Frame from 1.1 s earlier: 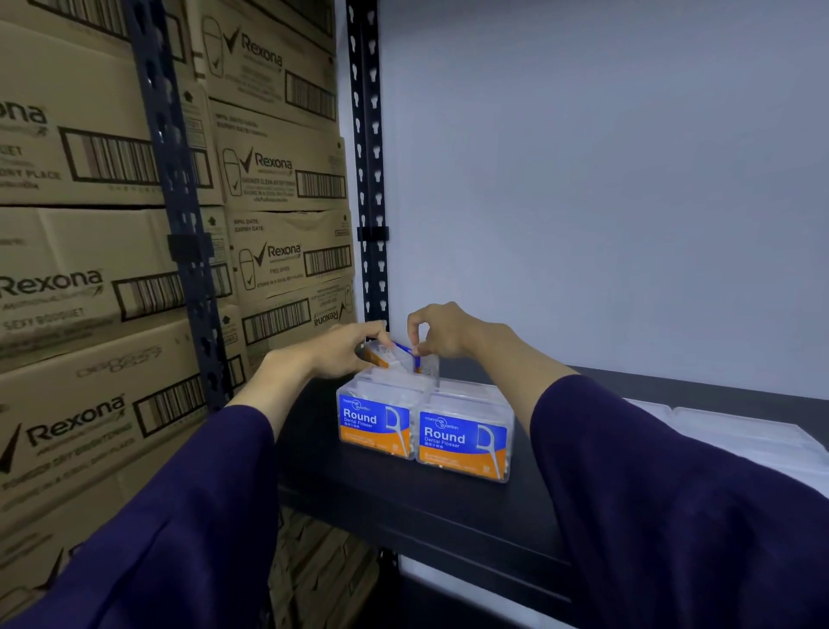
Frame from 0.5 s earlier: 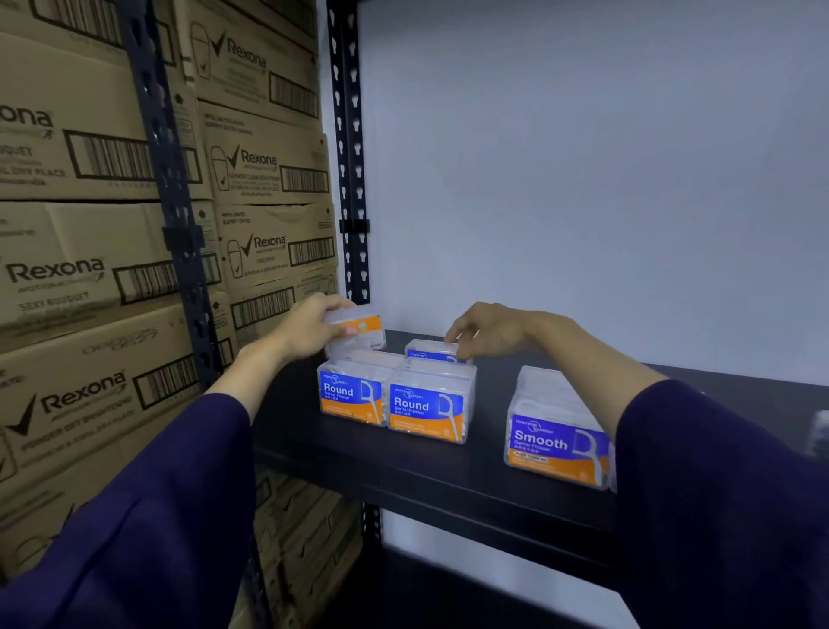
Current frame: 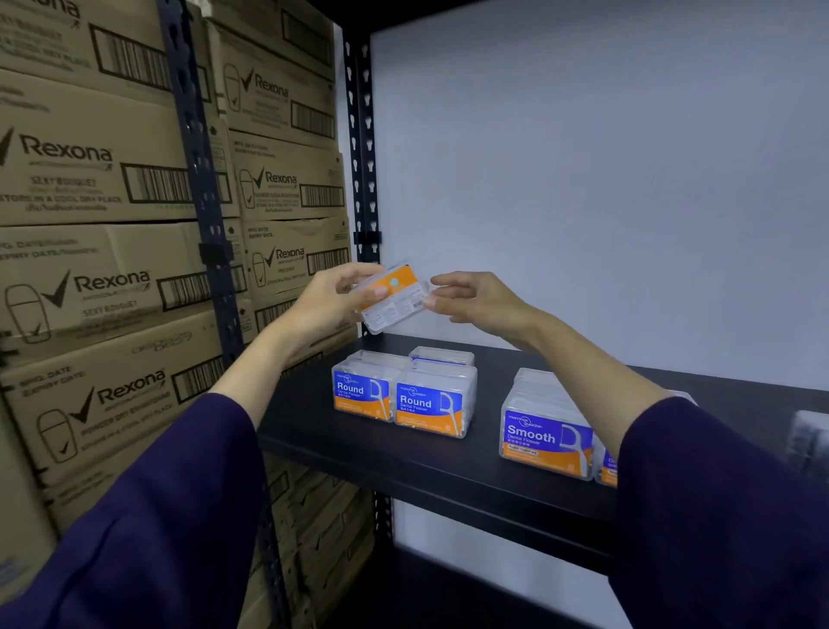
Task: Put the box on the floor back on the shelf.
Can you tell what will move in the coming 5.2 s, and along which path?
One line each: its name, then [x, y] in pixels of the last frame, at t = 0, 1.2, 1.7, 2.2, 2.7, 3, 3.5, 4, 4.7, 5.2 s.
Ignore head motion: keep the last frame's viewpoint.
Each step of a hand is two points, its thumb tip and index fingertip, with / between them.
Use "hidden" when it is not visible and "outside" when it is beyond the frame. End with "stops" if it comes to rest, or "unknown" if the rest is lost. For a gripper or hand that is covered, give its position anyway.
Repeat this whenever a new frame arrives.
Round floss pick box, blue and orange label: [392, 297] [399, 326] [382, 351] [383, 353] [379, 352] [376, 351] [373, 349] [373, 349] [371, 349] [376, 358]
row of Round floss pick boxes: [365, 389] [365, 389] [365, 389] [366, 390] [364, 392] [359, 391] [345, 387] [343, 387] [344, 390] [349, 407]
row of Round floss pick boxes: [433, 403] [438, 401] [438, 402] [436, 401] [427, 399] [426, 398] [411, 395] stops
left hand: [386, 289]/[388, 271] [384, 317]/[393, 308] [380, 316]/[392, 337] [379, 399]/[389, 347] [371, 403]/[361, 343] [363, 398]/[364, 351] [355, 394]/[364, 353] [357, 398]/[368, 355] [353, 352]/[340, 334] [360, 312]/[373, 293]
right hand: [425, 302]/[428, 285] [423, 382]/[440, 364] [422, 381]/[441, 351] [424, 390]/[447, 367] [400, 389]/[472, 355] [403, 395]/[455, 357] [389, 405]/[456, 362] [396, 402]/[441, 366] [376, 388]/[455, 353] [483, 336]/[491, 313]

